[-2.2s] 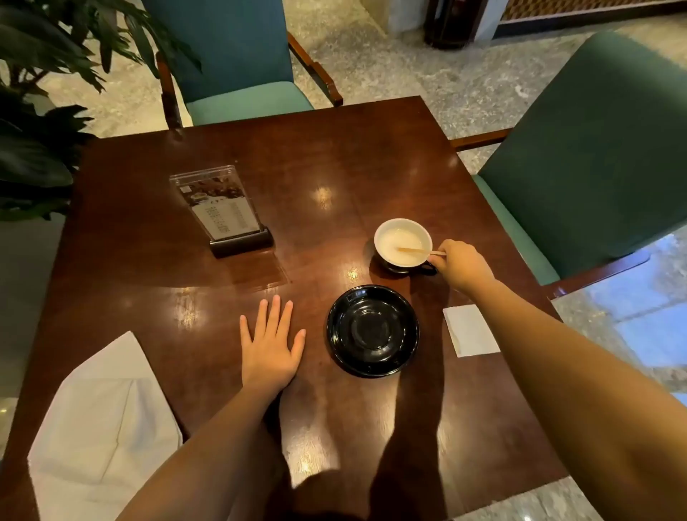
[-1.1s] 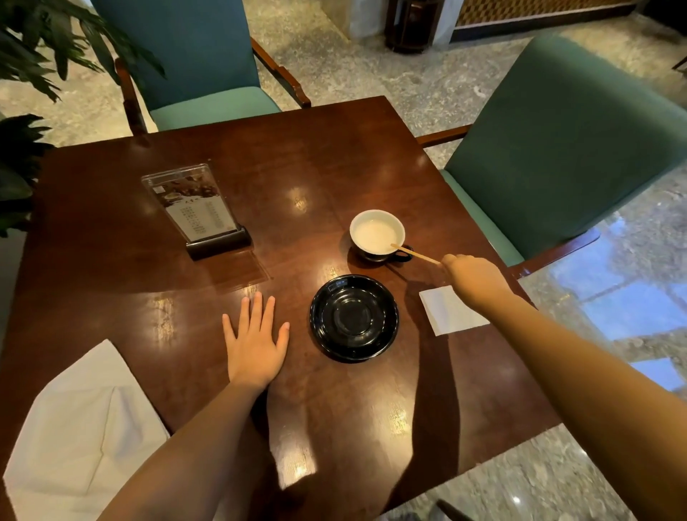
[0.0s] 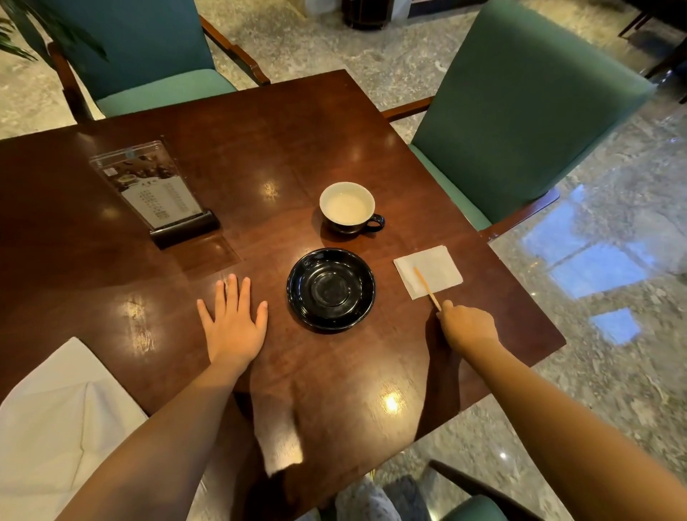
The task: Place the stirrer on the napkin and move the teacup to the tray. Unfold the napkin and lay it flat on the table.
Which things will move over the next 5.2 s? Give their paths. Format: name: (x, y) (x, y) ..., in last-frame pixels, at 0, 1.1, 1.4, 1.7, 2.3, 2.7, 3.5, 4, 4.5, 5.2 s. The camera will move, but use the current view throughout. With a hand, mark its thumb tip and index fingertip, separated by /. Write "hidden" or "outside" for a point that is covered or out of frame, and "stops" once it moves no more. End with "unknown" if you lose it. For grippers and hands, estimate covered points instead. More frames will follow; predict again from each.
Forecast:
black teacup with white interior: (348, 207) (347, 207) (348, 205) (345, 206) (331, 252) (327, 277) stops
large white cloth napkin: (59, 435) (59, 435) (59, 435) (59, 435) (59, 435) (59, 435) (59, 435) (59, 435) (59, 435) (40, 478)
left hand: (262, 302)/(243, 278) (261, 304)/(243, 281) (260, 304)/(243, 281) (261, 304)/(243, 280) (262, 304)/(243, 281) (261, 304)/(242, 281) (261, 304)/(243, 282) (262, 301)/(242, 275) (230, 318)/(225, 306) outside
right hand: (438, 311)/(447, 315) (369, 223)/(376, 225) (371, 218)/(373, 231) (368, 220)/(373, 233) (366, 257)/(373, 269) (362, 273)/(368, 281) (359, 271)/(357, 273) (372, 274)/(365, 264) (308, 240)/(311, 223) (85, 431)/(101, 393)

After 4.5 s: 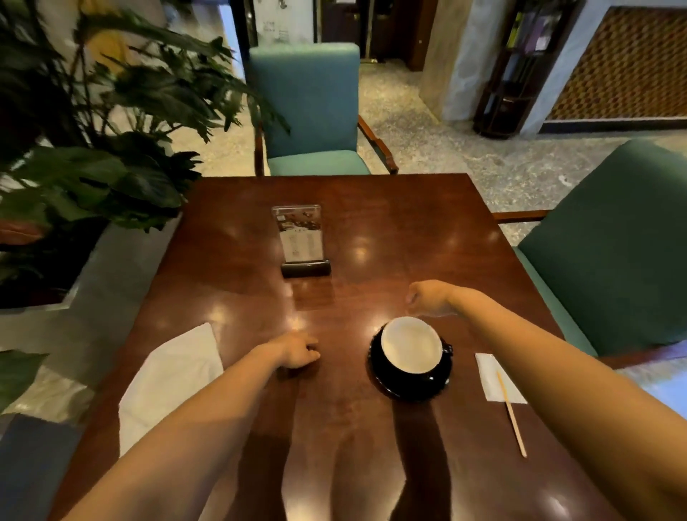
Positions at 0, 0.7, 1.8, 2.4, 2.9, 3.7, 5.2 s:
large white cloth napkin: (170, 378) (165, 416) (138, 443) (156, 377) (144, 350) (226, 335) (240, 359)
left hand: (319, 352)/(316, 340) (119, 414)/(126, 404) (146, 366)/(131, 396) (89, 307)/(107, 289) (103, 261)/(123, 253) (169, 322)/(171, 333) (123, 441)/(115, 458)
right hand: (406, 309)/(410, 295) (197, 396)/(212, 372) (173, 351)/(166, 364) (250, 317)/(264, 307) (151, 260)/(146, 265) (230, 168)/(232, 174) (314, 424)/(321, 424)

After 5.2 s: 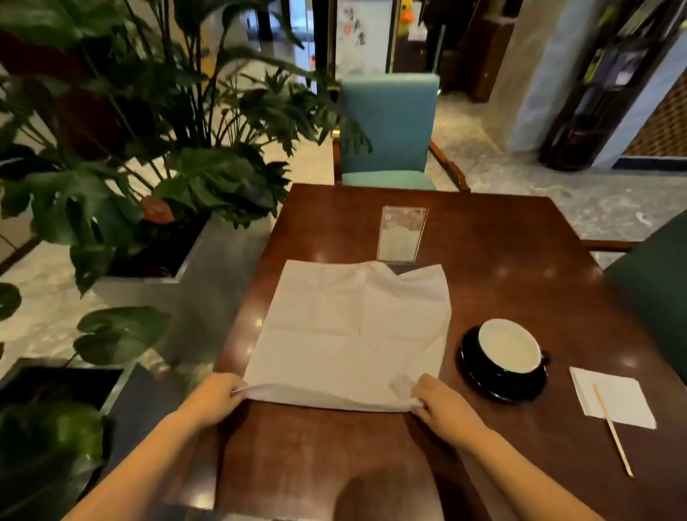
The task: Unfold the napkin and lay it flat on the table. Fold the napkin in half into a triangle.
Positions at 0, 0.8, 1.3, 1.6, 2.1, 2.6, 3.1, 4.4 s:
large white cloth napkin: (352, 333) (356, 365) (350, 362) (356, 357) (352, 351) (342, 363) (342, 367) (313, 384)
left hand: (245, 392)/(237, 405) (312, 375)/(307, 353) (308, 371)/(296, 352) (335, 320)/(328, 302) (344, 292)/(334, 277) (331, 308)/(323, 289) (300, 290)/(287, 279) (212, 463)/(205, 455)
right hand: (412, 405)/(418, 406) (318, 402)/(322, 385) (386, 359)/(402, 343) (343, 339)/(344, 322) (362, 300)/(367, 289) (333, 311)/(335, 302) (421, 288)/(433, 276) (256, 432)/(262, 429)

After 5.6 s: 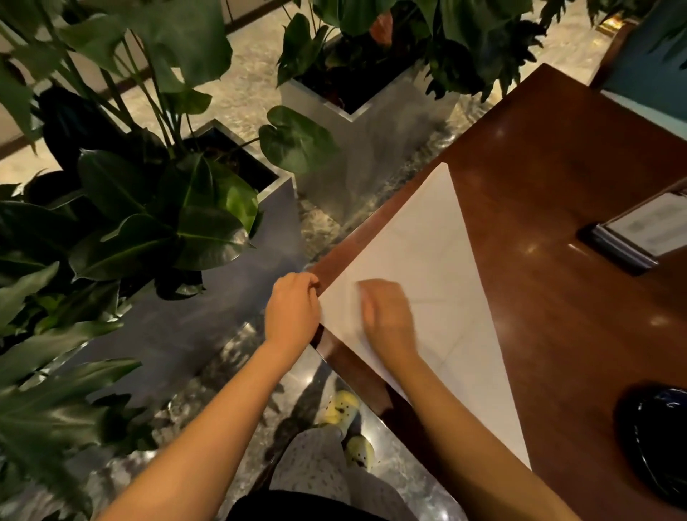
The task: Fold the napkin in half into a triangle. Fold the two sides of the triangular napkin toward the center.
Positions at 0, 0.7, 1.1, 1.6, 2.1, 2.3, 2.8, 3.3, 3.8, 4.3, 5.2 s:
large white cloth napkin: (435, 306) (425, 299) (431, 298) (441, 287) (480, 304) (482, 305) (483, 314) (481, 313) (482, 296) (467, 295) (462, 293)
left hand: (305, 285)/(314, 278) (409, 276)/(402, 250) (407, 268)/(391, 241) (417, 269)/(388, 247) (495, 251)/(499, 228) (494, 270)/(492, 256) (495, 268)/(497, 246) (504, 270)/(506, 253) (499, 260)/(501, 250) (498, 262)/(501, 251) (474, 388)/(463, 350)
right hand: (368, 291)/(361, 284) (425, 260)/(428, 241) (448, 216)/(461, 195) (459, 276)/(477, 256) (507, 295)/(505, 267) (510, 272)/(510, 251) (609, 313)/(638, 304) (659, 339)/(664, 326) (588, 305)/(583, 306) (450, 389)/(462, 370) (481, 325)/(480, 305)

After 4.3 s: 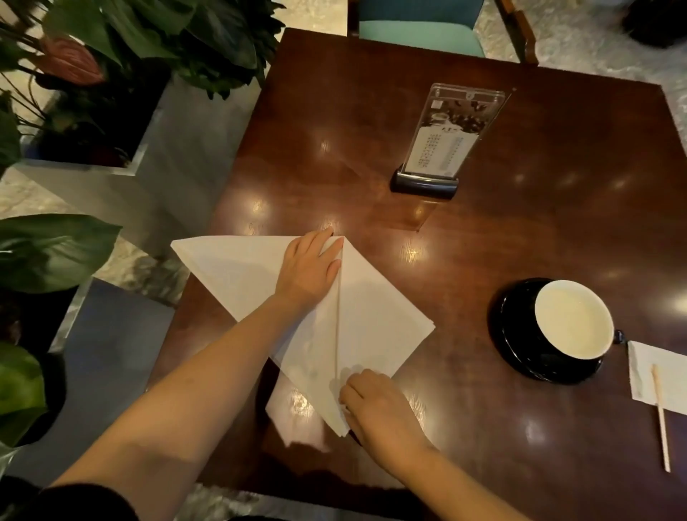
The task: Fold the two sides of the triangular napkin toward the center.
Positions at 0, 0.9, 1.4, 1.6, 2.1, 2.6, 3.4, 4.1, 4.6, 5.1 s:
large white cloth napkin: (322, 312) (316, 312) (311, 311) (315, 308) (323, 288) (323, 290) (332, 300) (342, 307) (343, 306) (335, 302)
left hand: (335, 259)/(336, 242) (368, 402)/(347, 364) (368, 406)/(349, 364) (370, 404)/(351, 362) (388, 360)/(360, 327) (314, 275)/(309, 255) (267, 245)/(268, 239) (304, 275)/(298, 268) (280, 275)/(274, 285) (274, 267)/(269, 271)
right hand: (351, 415)/(345, 399) (345, 336)/(341, 309) (315, 237)/(324, 207) (329, 214)/(337, 188) (357, 272)/(355, 243) (344, 233)/(338, 221) (342, 233)/(336, 220) (345, 216)/(335, 213) (344, 207)/(338, 215) (343, 213)/(339, 217)

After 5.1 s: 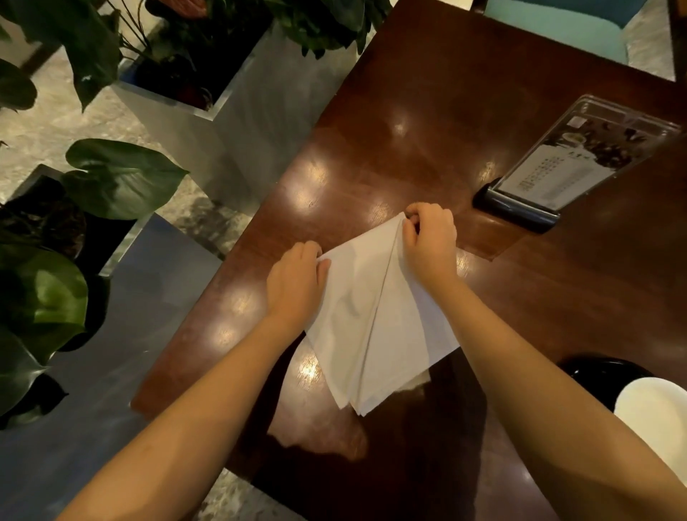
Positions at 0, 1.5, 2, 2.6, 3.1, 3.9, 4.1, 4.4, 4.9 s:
left hand: (323, 257)/(317, 260) (324, 351)/(311, 321) (325, 356)/(305, 323) (326, 356)/(311, 324) (326, 356)/(317, 328) (310, 351)/(313, 342) (305, 360)/(310, 335) (291, 347)/(304, 337) (293, 350)/(302, 338)
right hand: (412, 219)/(407, 222) (311, 311)/(307, 282) (429, 254)/(439, 221) (448, 256)/(445, 250) (448, 249)/(446, 247) (448, 252)/(445, 251) stops

